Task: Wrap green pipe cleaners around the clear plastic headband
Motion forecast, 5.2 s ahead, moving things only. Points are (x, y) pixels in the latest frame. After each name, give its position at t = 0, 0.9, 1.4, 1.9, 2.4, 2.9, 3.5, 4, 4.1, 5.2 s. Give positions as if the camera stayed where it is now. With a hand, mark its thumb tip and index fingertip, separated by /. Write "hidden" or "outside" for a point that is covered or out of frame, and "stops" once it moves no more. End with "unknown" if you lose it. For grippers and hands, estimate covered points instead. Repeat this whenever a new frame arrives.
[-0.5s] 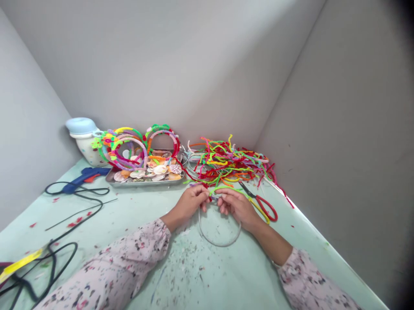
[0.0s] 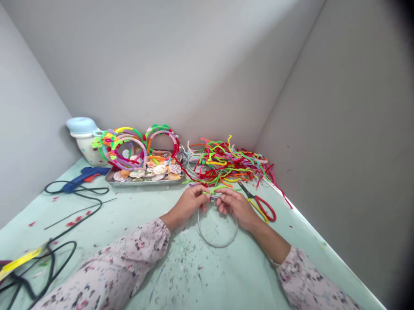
green pipe cleaner: (226, 189) (229, 187) (230, 187) (231, 188) (232, 188) (231, 189) (231, 188) (231, 189) (232, 189) (235, 190)

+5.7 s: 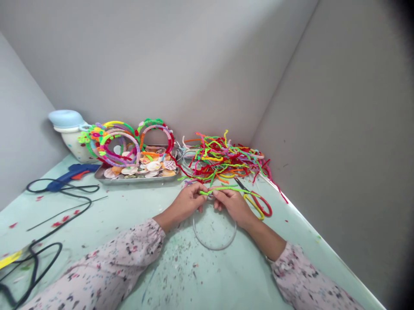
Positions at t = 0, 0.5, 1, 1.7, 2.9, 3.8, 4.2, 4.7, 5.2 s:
clear plastic headband: (215, 249) (216, 252) (217, 251) (216, 254) (217, 255) (217, 254) (215, 253) (212, 258) (212, 260)
green pipe cleaner: (233, 188) (234, 189) (236, 189) (236, 189) (240, 198) (238, 205) (237, 210) (238, 218) (238, 219)
right hand: (214, 191)/(208, 192) (212, 196)/(208, 195) (214, 197)/(212, 197) (213, 199)/(211, 198) (217, 199)/(212, 201) (215, 202)/(211, 201) (215, 203)/(209, 200) (212, 196)/(212, 198) (212, 199)/(212, 202)

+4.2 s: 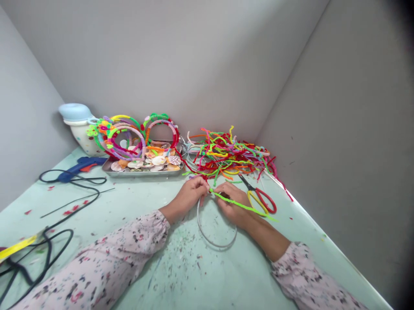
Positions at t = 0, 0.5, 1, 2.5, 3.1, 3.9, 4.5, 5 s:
green pipe cleaner: (241, 205) (242, 213) (243, 214) (229, 225) stops

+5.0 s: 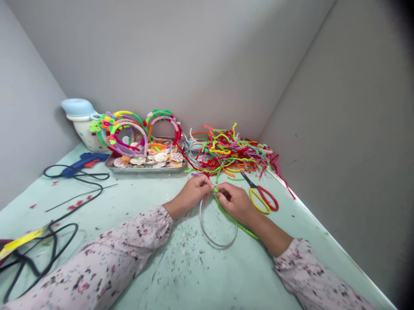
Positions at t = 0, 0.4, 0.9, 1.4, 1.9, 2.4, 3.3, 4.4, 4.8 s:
green pipe cleaner: (232, 219) (234, 221) (233, 219) (239, 224) (241, 225) (216, 190) (241, 225) (242, 228) (240, 225)

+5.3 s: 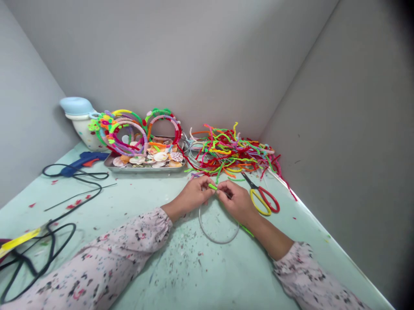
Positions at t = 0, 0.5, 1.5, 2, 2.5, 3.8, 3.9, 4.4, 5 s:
green pipe cleaner: (239, 224) (239, 223) (238, 222) (238, 222) (236, 218) (230, 214) stops
left hand: (216, 191)/(216, 190) (216, 192)/(214, 190) (214, 192)/(211, 190) (214, 191)/(211, 190) (217, 190)/(214, 187) (214, 183)/(212, 186) stops

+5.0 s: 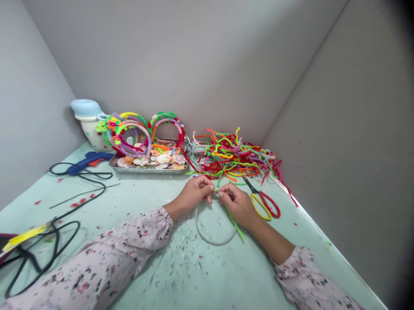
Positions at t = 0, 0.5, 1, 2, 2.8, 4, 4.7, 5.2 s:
green pipe cleaner: (232, 217) (229, 214) (225, 185) (238, 183) stops
left hand: (215, 187)/(213, 188) (216, 187)/(215, 188) (216, 188)/(215, 188) (218, 189)/(216, 188) (219, 188)/(215, 198) stops

